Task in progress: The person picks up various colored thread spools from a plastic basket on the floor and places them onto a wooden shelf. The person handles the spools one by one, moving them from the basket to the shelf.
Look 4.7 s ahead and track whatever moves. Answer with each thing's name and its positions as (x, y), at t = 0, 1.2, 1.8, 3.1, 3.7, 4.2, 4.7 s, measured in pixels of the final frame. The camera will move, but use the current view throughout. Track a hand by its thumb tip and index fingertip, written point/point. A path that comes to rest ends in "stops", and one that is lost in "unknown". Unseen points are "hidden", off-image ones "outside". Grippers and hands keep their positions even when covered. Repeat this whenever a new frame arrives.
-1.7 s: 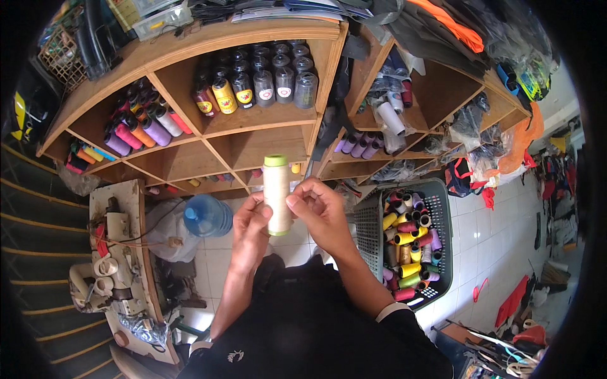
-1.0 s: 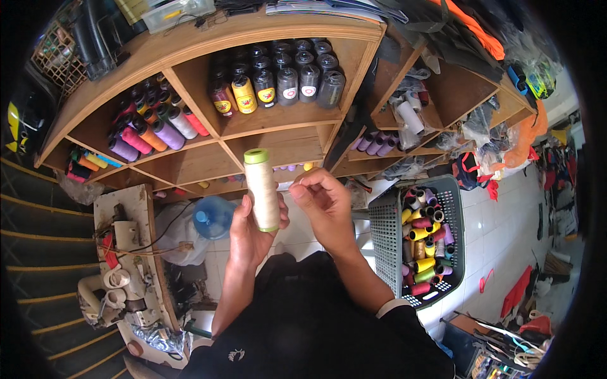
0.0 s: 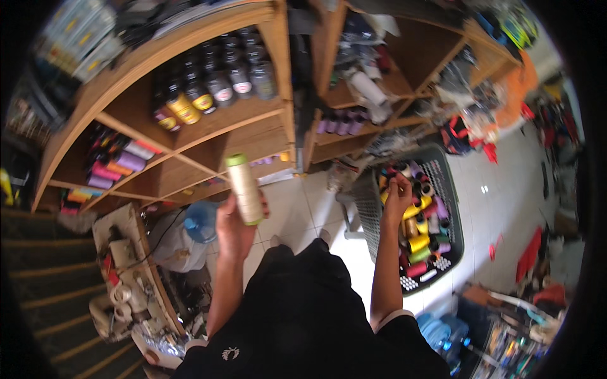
cream thread spool with green core: (245, 189) (198, 201) (237, 170) hidden hidden hidden hidden
left hand: (229, 198)/(253, 182) (206, 217)/(204, 199) (248, 179)/(237, 171) (265, 104)/(266, 99) (265, 110)/(264, 105) (263, 110)/(261, 107) (260, 110)/(259, 107)
right hand: (391, 182)/(393, 178) (209, 202)/(212, 197) (245, 184)/(246, 169) (258, 110)/(265, 101) (257, 114)/(264, 105) (257, 117)/(270, 105) (257, 116)/(264, 110)

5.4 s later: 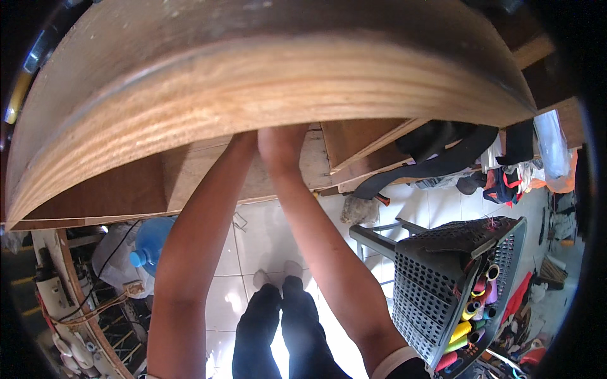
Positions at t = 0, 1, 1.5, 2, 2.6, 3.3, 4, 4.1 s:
bright yellow thread spool: hidden (438, 264) (438, 264) (438, 264) (434, 267) (507, 260) (521, 267) (521, 267)
left hand: (279, 86)/(277, 83) (298, 347)/(295, 339) (221, 315)/(216, 312) (228, 330)/(221, 328) (223, 357)/(216, 353) (232, 352)/(225, 349) (215, 367)/(213, 366) (214, 369)/(212, 369)
right hand: (271, 98)/(282, 91) (286, 364)/(285, 348) (441, 341)/(441, 341) (429, 305)/(433, 297) (414, 267)/(410, 272) (494, 261)/(488, 262) (435, 261)/(444, 245) (433, 259)/(441, 244)

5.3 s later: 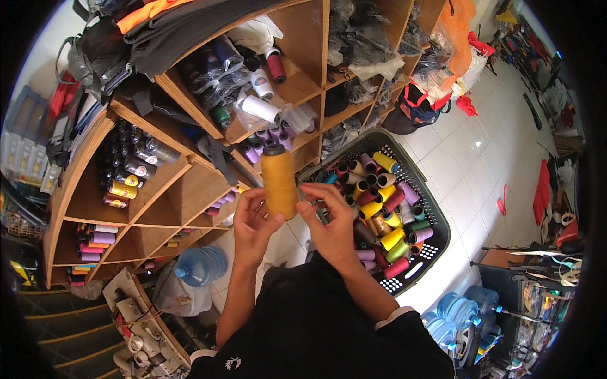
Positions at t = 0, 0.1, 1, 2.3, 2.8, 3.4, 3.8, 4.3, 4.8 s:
mustard thread spool with black core: (279, 182) (277, 183) (257, 193) (251, 202) (250, 202) (246, 202) (241, 203) (242, 210) (234, 214)
left hand: (285, 217)/(269, 191) (285, 217)/(264, 192) (262, 223)/(242, 204) (237, 222)/(253, 197) (235, 221)/(253, 199) (224, 218)/(253, 201) (232, 228)/(244, 199) (244, 248)/(237, 200) (207, 261)/(250, 211)
right hand: (301, 204)/(305, 190) (295, 205)/(298, 196) (289, 209)/(288, 214) (273, 218)/(278, 221) (271, 222)/(279, 221) (280, 220)/(283, 208) (269, 238)/(267, 225) (273, 236)/(272, 223) (277, 225)/(285, 219)

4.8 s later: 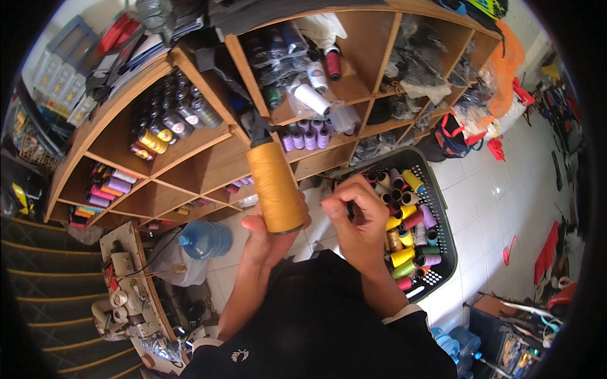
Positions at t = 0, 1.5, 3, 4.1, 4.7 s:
mustard thread spool with black core: (276, 187) (236, 188) (219, 176) (241, 134) hidden
left hand: (237, 226)/(290, 188) (219, 213)/(245, 186) (223, 181)/(217, 174) (244, 140)/(239, 132) (199, 148)/(201, 148)
right hand: (320, 205)/(328, 202) (266, 211)/(263, 188) (227, 188)/(226, 171) (230, 143)/(246, 133) (196, 143)/(198, 139)

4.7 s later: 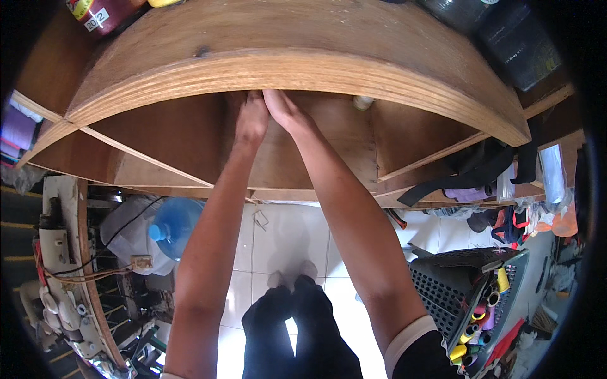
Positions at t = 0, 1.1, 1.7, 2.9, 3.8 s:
left hand: (251, 86)/(250, 89) (252, 78)/(243, 77) (266, 87)/(257, 81) (276, 283)/(272, 281) (274, 339)/(269, 338)
right hand: (256, 71)/(255, 68) (256, 102)/(259, 88) (254, 102)/(258, 92) (421, 365)/(422, 364) (472, 306)/(482, 302)

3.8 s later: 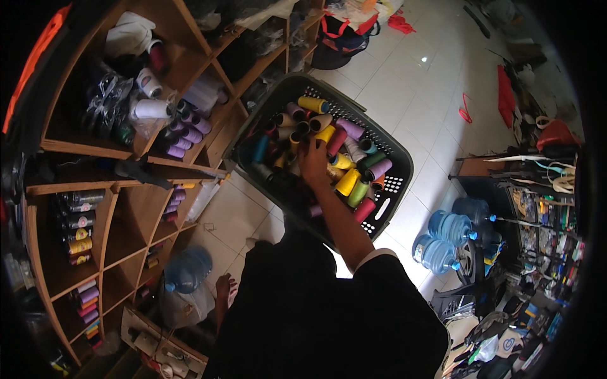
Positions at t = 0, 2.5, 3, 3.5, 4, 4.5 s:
maroon thread spool with yellow label: hidden hidden (280, 156) (226, 187) (206, 233) (132, 262)
left hand: (229, 274)/(230, 276) (245, 306)/(246, 306) (221, 250)/(223, 250) (229, 197)/(215, 178) (212, 249)/(195, 231) (138, 271)/(128, 270)
right hand: (302, 152)/(311, 139) (273, 164)/(275, 152) (293, 162)/(297, 157) (259, 210)/(261, 179) (219, 252)/(210, 225) (142, 267)/(132, 253)

